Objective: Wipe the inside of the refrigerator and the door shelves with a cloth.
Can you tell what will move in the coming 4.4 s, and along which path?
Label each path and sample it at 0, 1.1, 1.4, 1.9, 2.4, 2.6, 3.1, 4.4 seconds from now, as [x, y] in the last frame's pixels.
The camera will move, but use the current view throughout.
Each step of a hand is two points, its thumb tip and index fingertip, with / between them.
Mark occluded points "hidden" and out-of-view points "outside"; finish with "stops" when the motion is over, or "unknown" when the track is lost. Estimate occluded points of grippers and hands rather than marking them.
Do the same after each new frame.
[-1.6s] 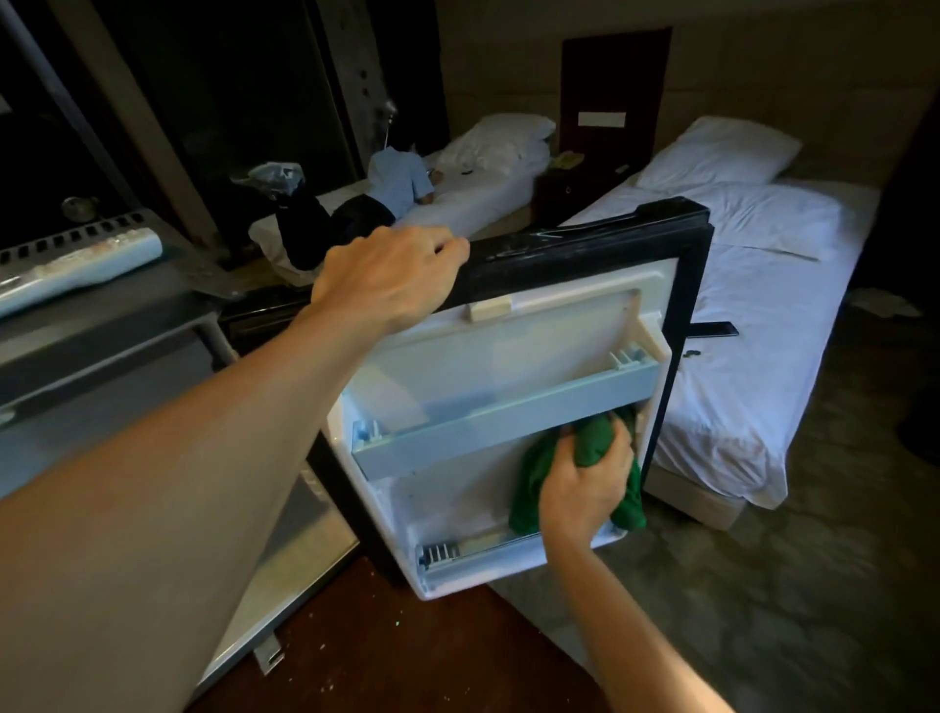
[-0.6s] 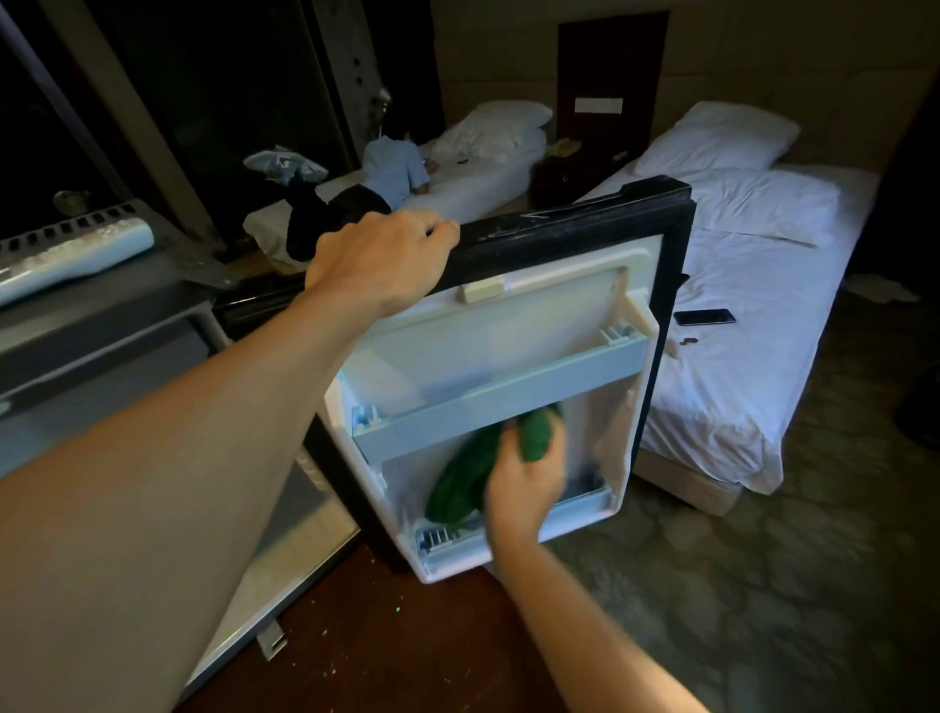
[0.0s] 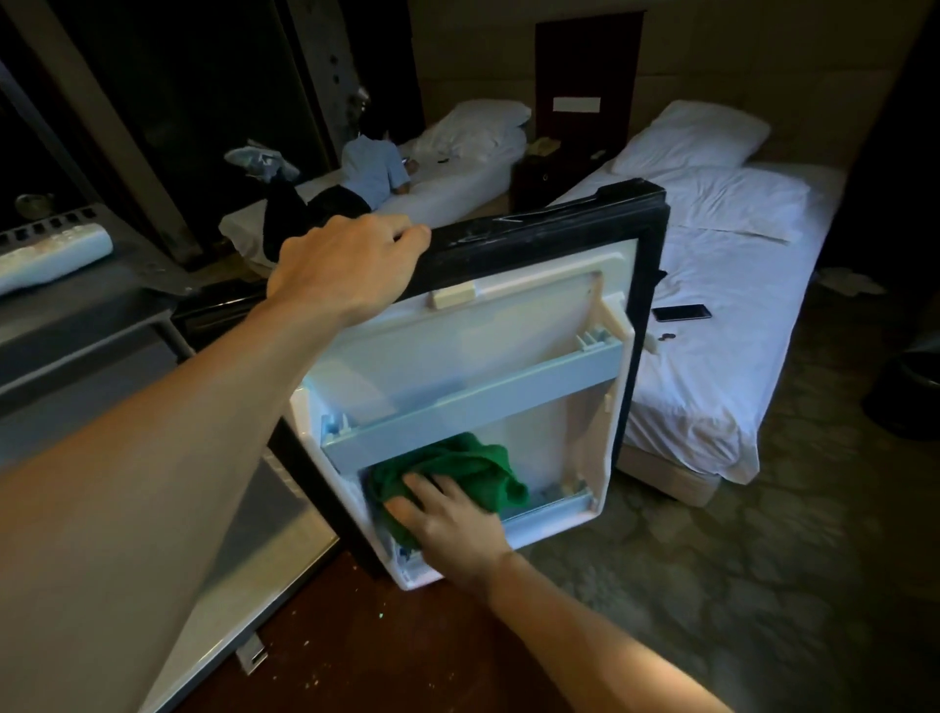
green cloth: [455, 470] [446, 479] [585, 456] [427, 488] [648, 295] [571, 308] [482, 386] [208, 620]
mini fridge door: [455, 390] [455, 404] [463, 403] [460, 393] [458, 397] [461, 396] [459, 398] [393, 476]
left hand: [419, 219]/[413, 251] [423, 228]/[418, 259] [421, 227]/[417, 270] [419, 218]/[416, 247] [396, 219]/[394, 237] [397, 219]/[386, 248] [394, 220]/[399, 239] outside
right hand: [421, 519]/[395, 506] [400, 524]/[385, 505] [542, 487]/[521, 445] [412, 480]/[435, 443] [545, 276]/[566, 243] [474, 319]/[497, 285] [477, 328]/[486, 291] [203, 574]/[204, 536]

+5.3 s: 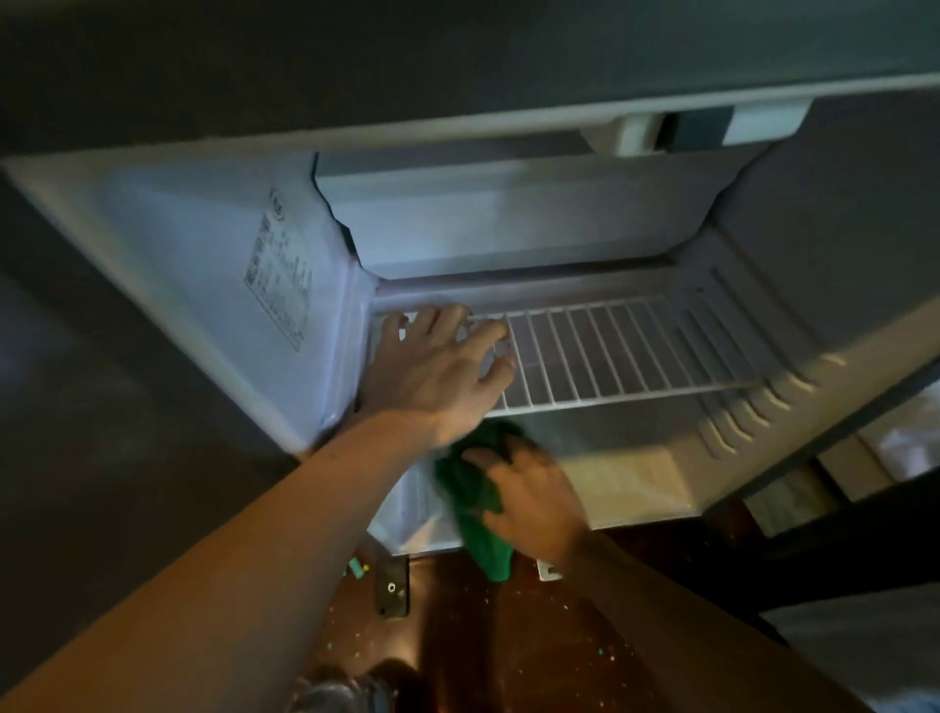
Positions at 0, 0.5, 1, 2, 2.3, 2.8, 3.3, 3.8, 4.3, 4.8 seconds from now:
green cloth: [473, 492] [496, 506] [519, 518] [614, 486] [586, 470] [555, 444] [516, 462] [547, 498] [279, 357] [352, 366]
left hand: [508, 355]/[504, 328] [510, 357]/[508, 325] [509, 359]/[506, 328] [512, 366]/[504, 340] [510, 366]/[500, 340] [510, 364]/[505, 337] [506, 360]/[503, 329] [484, 350]/[456, 309] unknown

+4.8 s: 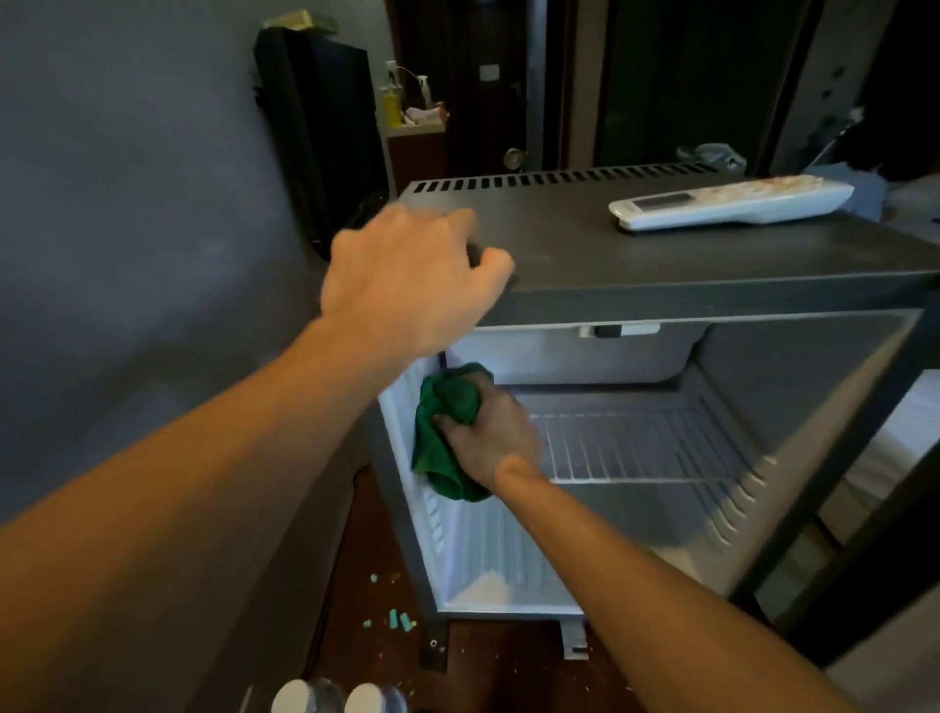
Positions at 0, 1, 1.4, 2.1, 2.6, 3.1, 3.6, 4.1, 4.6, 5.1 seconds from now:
green cloth: [441, 434] [598, 352] [507, 327] [644, 313] [456, 337] [633, 342] [693, 343] [665, 430] [530, 408] [523, 414]
left hand: [492, 232]/[469, 239] [542, 444]/[534, 403] [544, 448]/[534, 403] [546, 443]/[535, 400] [549, 445]/[531, 400] [548, 444]/[536, 400] [549, 445]/[534, 401] [529, 430]/[537, 412] [470, 346]/[479, 356] [530, 353]/[521, 392]
right hand: [436, 412]/[454, 378] [590, 364]/[617, 326] [505, 292]/[537, 286] [647, 280]/[683, 251] [460, 340]/[448, 320] [640, 373]/[636, 376] [723, 349]/[697, 300] [643, 465]/[661, 415] [526, 433]/[526, 392] [466, 456]/[469, 424]

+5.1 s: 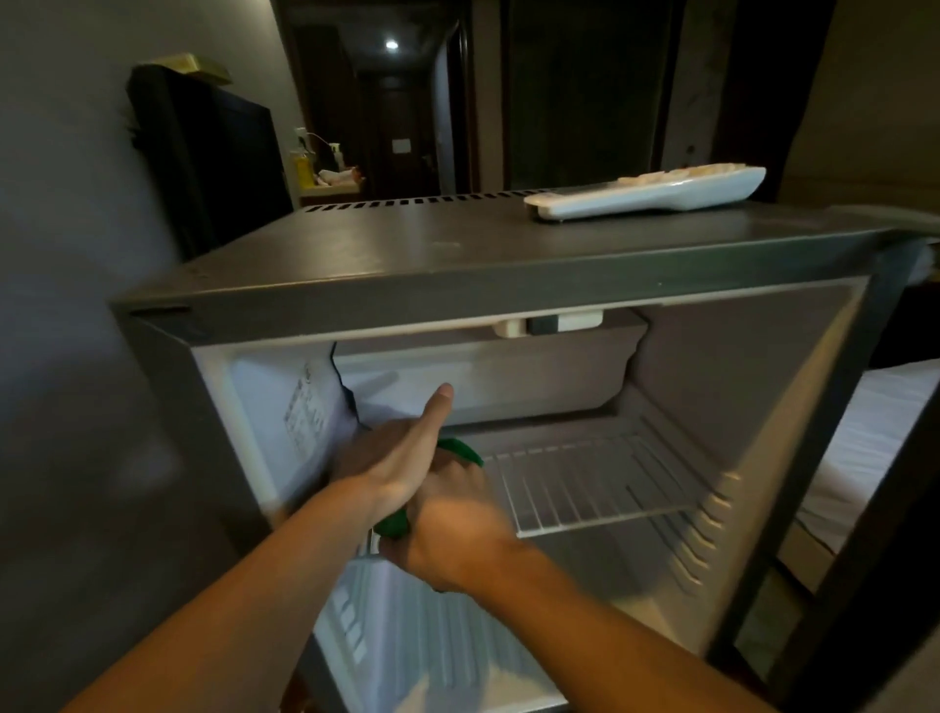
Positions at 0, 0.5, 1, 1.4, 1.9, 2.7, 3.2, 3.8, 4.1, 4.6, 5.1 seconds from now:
green cloth: [448, 456] [572, 425] [579, 521] [590, 580] [599, 622] [533, 580] [608, 610] [611, 627] [638, 675] [595, 603] [612, 676]
left hand: [448, 378]/[445, 431] [457, 484]/[442, 445] [475, 490]/[446, 458] [476, 488]/[442, 461] [479, 488]/[445, 461] [480, 490]/[449, 460] [478, 490]/[444, 464] stops
right hand: [379, 518]/[382, 477] [572, 442]/[578, 413] [536, 662]/[544, 622] [498, 622]/[508, 565] [510, 658]/[505, 614] [414, 555]/[417, 540] [542, 584]/[542, 555] [555, 587]/[560, 565] [537, 676]/[534, 631] [507, 558]/[515, 542] outside/[496, 674]

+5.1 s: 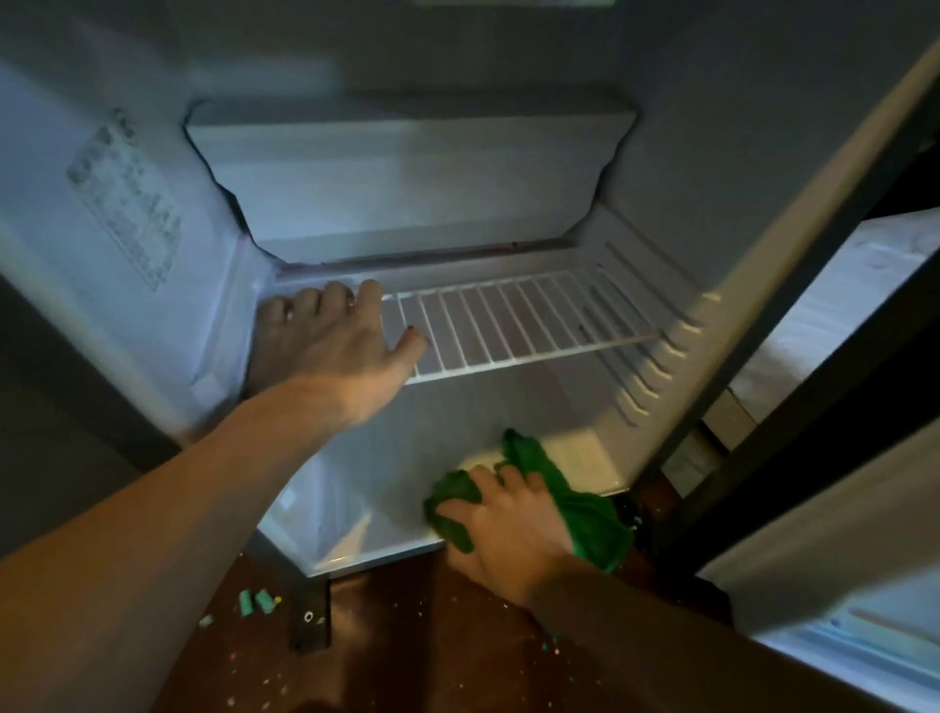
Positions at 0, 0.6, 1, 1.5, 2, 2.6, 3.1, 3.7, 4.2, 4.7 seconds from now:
green cloth: [555, 500] [589, 531] [668, 581] hidden hidden outside outside hidden outside outside
mini fridge door: [844, 551] [844, 551] [844, 551] [844, 551] outside outside outside outside [931, 415] [872, 407]
left hand: [416, 328]/[370, 302] [419, 324]/[372, 302] [376, 343]/[352, 341] unknown
right hand: [448, 547]/[441, 507] [534, 462]/[537, 435] [661, 641]/[615, 528] unknown

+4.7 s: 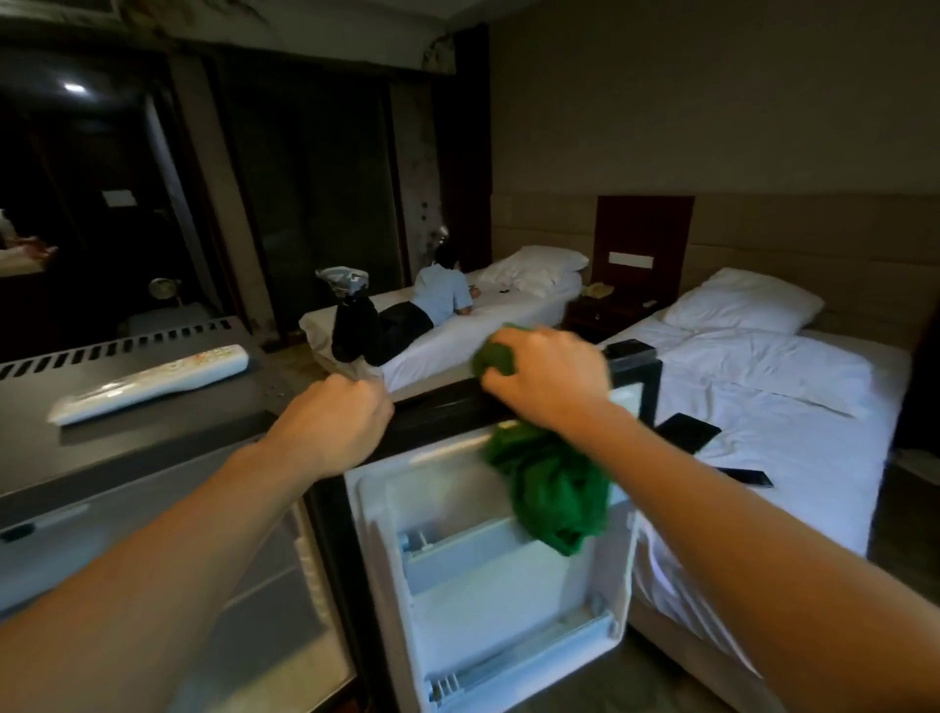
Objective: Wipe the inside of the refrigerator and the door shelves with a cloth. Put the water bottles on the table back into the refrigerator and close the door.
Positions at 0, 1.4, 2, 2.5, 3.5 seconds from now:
green cloth: [551, 470] outside hidden outside hidden
mini fridge door: [499, 537] [492, 488] stops
left hand: [388, 392]/[378, 419] outside unknown
right hand: [484, 371]/[492, 354] outside unknown

